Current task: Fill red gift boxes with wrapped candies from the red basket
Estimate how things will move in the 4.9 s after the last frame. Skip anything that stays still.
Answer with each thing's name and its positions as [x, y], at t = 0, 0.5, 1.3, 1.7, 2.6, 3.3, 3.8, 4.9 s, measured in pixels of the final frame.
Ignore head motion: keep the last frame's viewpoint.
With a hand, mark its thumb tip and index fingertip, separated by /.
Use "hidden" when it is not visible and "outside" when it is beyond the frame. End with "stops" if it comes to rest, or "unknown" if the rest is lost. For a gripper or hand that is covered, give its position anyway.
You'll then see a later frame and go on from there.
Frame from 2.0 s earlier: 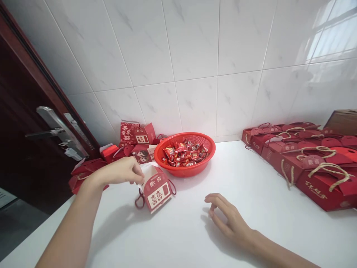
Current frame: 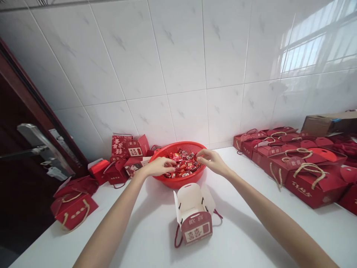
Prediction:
handful of red wrapped candies: hidden hidden [183, 156] [184, 155] [187, 158] [187, 160] [190, 153] [197, 149]
left hand: [177, 170]/[178, 166] [179, 182]/[184, 171] [189, 163]/[189, 159] [189, 161]/[189, 158] [187, 155]/[183, 161] [185, 168]/[184, 163] [185, 155]/[183, 154] [173, 158]/[174, 160]
right hand: [197, 158]/[196, 159] [190, 160]/[190, 158] [185, 157]/[186, 155] [188, 154]/[191, 156] [184, 163]/[185, 158] [190, 161]/[191, 159] [191, 144]/[193, 147] [196, 149]/[196, 145]

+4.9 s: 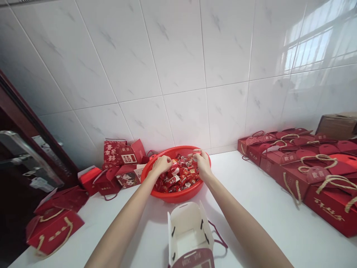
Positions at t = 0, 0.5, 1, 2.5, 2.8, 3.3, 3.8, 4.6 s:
left hand: [170, 165]/[171, 167] [175, 164]/[178, 162] [182, 164]/[187, 163] unknown
right hand: [195, 157]/[195, 151] [197, 155]/[197, 151] [198, 152]/[200, 151] [201, 148]/[202, 149] [200, 150]/[201, 147] [195, 150]/[197, 151] [199, 149]/[201, 151] [200, 149]/[202, 151]

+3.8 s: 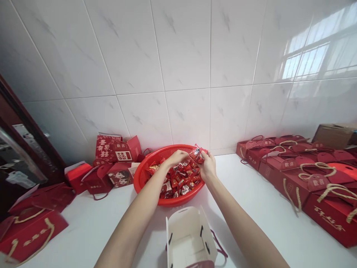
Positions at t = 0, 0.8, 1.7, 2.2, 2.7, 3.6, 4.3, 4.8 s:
handful of red wrapped candies: [199, 156] [198, 154] [192, 156] [191, 156] [188, 234] outside outside outside
left hand: [188, 163]/[189, 163] [181, 159]/[186, 157] [187, 152]/[189, 150] [181, 160]/[182, 155] [173, 227]/[177, 230] [167, 234]/[173, 238] [168, 234]/[178, 228] [186, 230]/[193, 222]
right hand: [200, 150]/[202, 152] [200, 150]/[203, 152] [194, 152]/[197, 152] [190, 154]/[194, 150] [195, 216]/[189, 220] [180, 224]/[173, 235] [192, 220]/[180, 217] outside

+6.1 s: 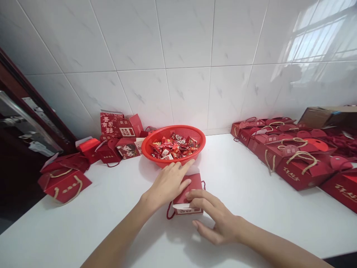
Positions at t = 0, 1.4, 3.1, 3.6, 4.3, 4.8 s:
red gift box with maroon cord handles: [188, 195] [192, 198] [217, 180] [215, 181] [217, 180] [227, 176]
left hand: [188, 178]/[192, 161] [194, 180]/[190, 182] [215, 173]/[213, 168] [213, 170]/[214, 165] [214, 165]/[213, 153] [255, 148]/[252, 141]
right hand: [196, 224]/[190, 211] [206, 194]/[201, 193] [166, 244]/[161, 235] [234, 168]/[229, 161] [241, 156]/[237, 156] [232, 156]/[234, 150]

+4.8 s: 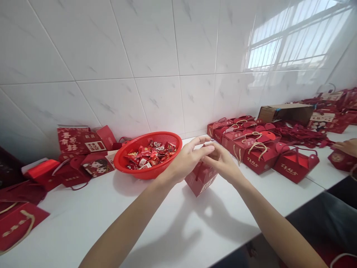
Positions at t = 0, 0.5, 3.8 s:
red gift box with maroon cord handles: [201, 175] [269, 178] hidden
left hand: [214, 147]/[214, 141] [211, 177]/[214, 167] unknown
right hand: [200, 156]/[202, 151] [280, 156]/[278, 153] unknown

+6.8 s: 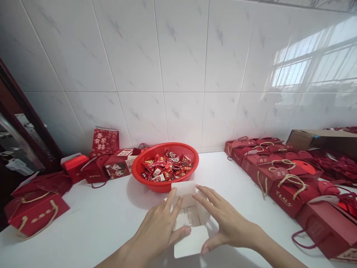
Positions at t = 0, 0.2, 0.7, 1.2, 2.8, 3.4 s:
small red gift box with flap lid: [190, 219] [188, 221] [185, 215] [181, 206] [175, 217] [175, 217]
left hand: [186, 226]/[182, 199] [191, 239]/[185, 201] [189, 228]/[183, 196] [181, 215]/[178, 195] unknown
right hand: [202, 255]/[192, 195] [203, 257]/[193, 194] [196, 235]/[192, 184] [187, 225]/[186, 176] [176, 164]/[177, 164] [171, 164]/[175, 162]

